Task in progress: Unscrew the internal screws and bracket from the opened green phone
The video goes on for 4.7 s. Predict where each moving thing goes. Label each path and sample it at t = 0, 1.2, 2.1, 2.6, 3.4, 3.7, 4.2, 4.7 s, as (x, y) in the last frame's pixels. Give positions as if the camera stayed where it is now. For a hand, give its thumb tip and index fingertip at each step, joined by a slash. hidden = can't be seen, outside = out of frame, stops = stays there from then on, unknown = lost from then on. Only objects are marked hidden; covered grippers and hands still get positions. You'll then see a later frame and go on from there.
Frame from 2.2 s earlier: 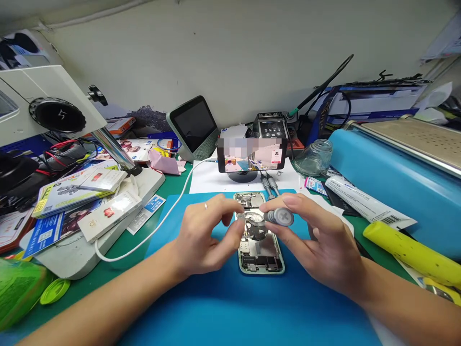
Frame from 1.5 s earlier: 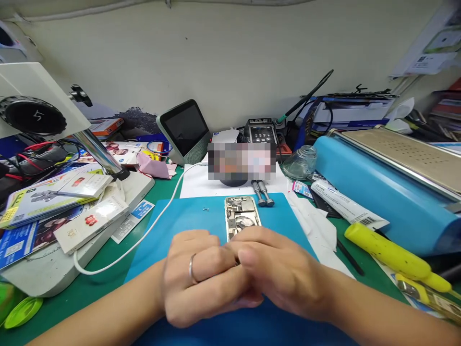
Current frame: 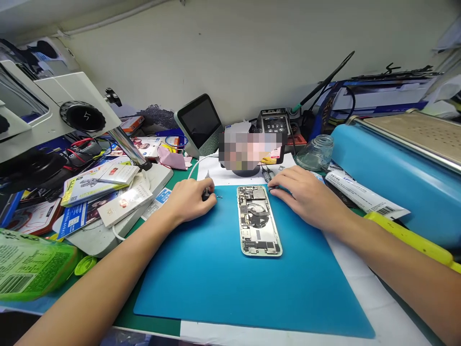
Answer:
gray precision screwdriver: (207, 188) (198, 186) stops
dark gray precision screwdriver: (273, 176) (268, 204) (226, 184) (249, 219) (245, 219) (240, 221) (237, 223) (236, 223)
left hand: (211, 195)/(211, 194) (254, 217)/(262, 203) (232, 197)/(222, 193) (263, 233)/(251, 224) (239, 234)/(222, 237) (238, 234)/(221, 237) (237, 231)/(228, 236) (234, 224)/(231, 223)
right hand: (272, 188)/(269, 188) (297, 203)/(284, 191) (285, 178)/(275, 181) (261, 234)/(258, 202) (258, 228)/(248, 201) (258, 229)/(244, 206) (258, 232)/(240, 212) (256, 231)/(239, 211)

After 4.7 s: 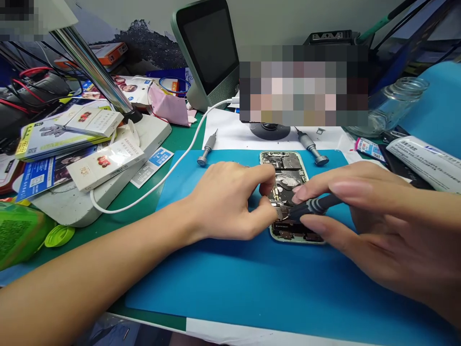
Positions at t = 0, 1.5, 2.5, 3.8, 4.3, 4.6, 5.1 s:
dark gray precision screwdriver: (311, 207) (315, 204) (312, 200) (361, 174) (383, 150) (379, 149) (373, 150)
left hand: (265, 202)/(260, 200) (269, 206)/(274, 209) (270, 205)/(283, 205) (285, 212)/(283, 215) (229, 150)/(227, 153) (227, 162)/(229, 163) (226, 163)/(227, 165)
right hand: (306, 216)/(328, 183) (325, 210)/(321, 190) (313, 213)/(334, 168) (335, 186)/(439, 95) (342, 171)/outside (342, 164)/(459, 61) (339, 165)/(451, 68)

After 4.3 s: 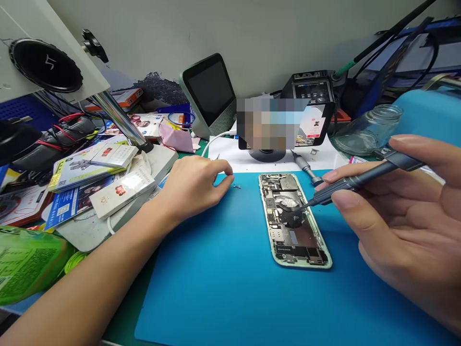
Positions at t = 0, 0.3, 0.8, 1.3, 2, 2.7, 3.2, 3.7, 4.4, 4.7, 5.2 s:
dark gray precision screwdriver: (353, 182) (350, 180) (344, 181) (345, 179) (343, 179) (343, 180) (339, 181) (377, 148) (338, 176) (337, 181) (338, 170)
gray precision screwdriver: (306, 168) (306, 168) (306, 168) (306, 168) (306, 168) (306, 168) (306, 168) (306, 168) (306, 168) (308, 167) (351, 155)
left hand: (228, 176)/(226, 178) (228, 187)/(229, 187) (226, 188)/(228, 189) (250, 207)/(251, 202) (265, 227)/(266, 228) (229, 179)/(228, 181) (231, 182)/(230, 184) (275, 215)/(270, 213) (277, 227)/(258, 233) (271, 230)/(257, 233) (267, 213)/(264, 220)
right hand: (327, 197)/(391, 126) (326, 190)/(386, 121) (323, 191)/(380, 127) (324, 189)/(377, 126) (326, 191)/(381, 128) (324, 192)/(379, 131) (323, 191)/(378, 130) (348, 163)/(426, 92) (316, 172)/(327, 184) (312, 178)/(326, 184) (375, 149)/(375, 128)

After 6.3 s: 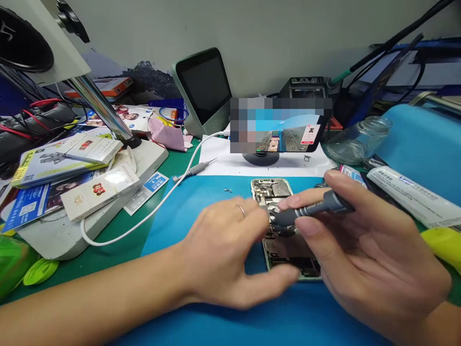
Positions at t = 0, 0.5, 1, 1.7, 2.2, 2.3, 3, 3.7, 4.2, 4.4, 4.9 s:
left hand: (294, 264)/(262, 241) (300, 296)/(248, 248) (294, 283)/(252, 247) (288, 280)/(255, 251) (276, 252)/(260, 249) (275, 248)/(263, 244) (276, 242)/(273, 241) (277, 239)/(270, 240) (275, 242)/(254, 245) (276, 242)/(250, 243) (297, 295)/(257, 238)
right hand: (299, 226)/(339, 173) (297, 226)/(300, 185) (296, 230)/(302, 187) (287, 245)/(281, 223) (285, 241)/(286, 210) (290, 240)/(287, 206) (287, 243)/(284, 206) (288, 241)/(282, 211) (292, 243)/(283, 215) (287, 249)/(282, 220) (286, 242)/(287, 209)

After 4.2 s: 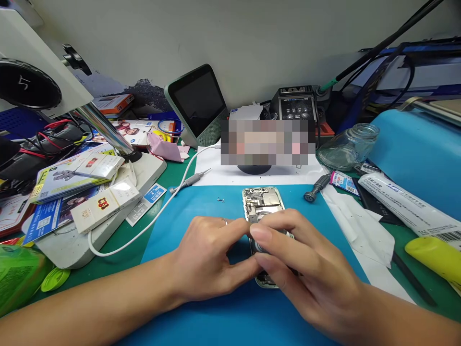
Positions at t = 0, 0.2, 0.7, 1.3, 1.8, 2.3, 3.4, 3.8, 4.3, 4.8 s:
gray precision screwdriver: (259, 246) (258, 249) (259, 245) (260, 244) (260, 243) (259, 240) (257, 241) (257, 241) (258, 239) (260, 234)
left hand: (259, 253)/(239, 255) (260, 253)/(235, 253) (280, 303)/(247, 247) (267, 283)/(239, 256) (280, 286)/(244, 249) (270, 280)/(249, 245) (280, 279)/(248, 250) (279, 278)/(245, 250) (276, 278)/(250, 244) (278, 280)/(245, 246)
right hand: (271, 255)/(250, 233) (265, 260)/(249, 238) (266, 253)/(252, 228) (270, 254)/(253, 232) (266, 253)/(253, 230) (265, 252)/(252, 227) (269, 256)/(252, 232) (268, 252)/(249, 227) (266, 252)/(252, 227) (266, 247)/(260, 214)

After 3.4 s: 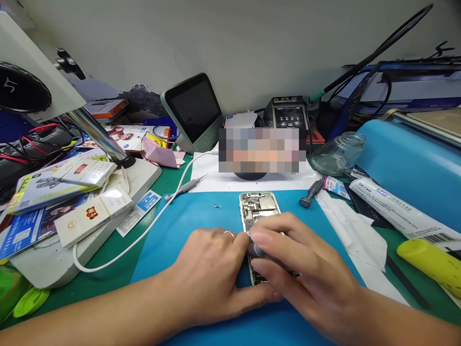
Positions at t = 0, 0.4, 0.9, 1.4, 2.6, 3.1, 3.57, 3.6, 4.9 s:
gray precision screwdriver: (258, 249) (258, 248) (258, 247) (260, 241) (285, 225) (285, 220) (286, 221) (286, 221) (276, 223)
left hand: (280, 287)/(247, 257) (279, 286)/(244, 258) (277, 286)/(248, 251) (279, 288)/(244, 253) (246, 249)/(248, 249) (216, 213)/(212, 216) (212, 214)/(204, 210) (212, 215)/(203, 211) (247, 264)/(232, 267)
right hand: (269, 263)/(253, 240) (268, 260)/(251, 234) (267, 260)/(254, 234) (266, 255)/(261, 221) (281, 238)/(301, 189) (277, 232)/(297, 185) (276, 235)/(297, 188) (276, 236)/(297, 188) (269, 231)/(272, 190)

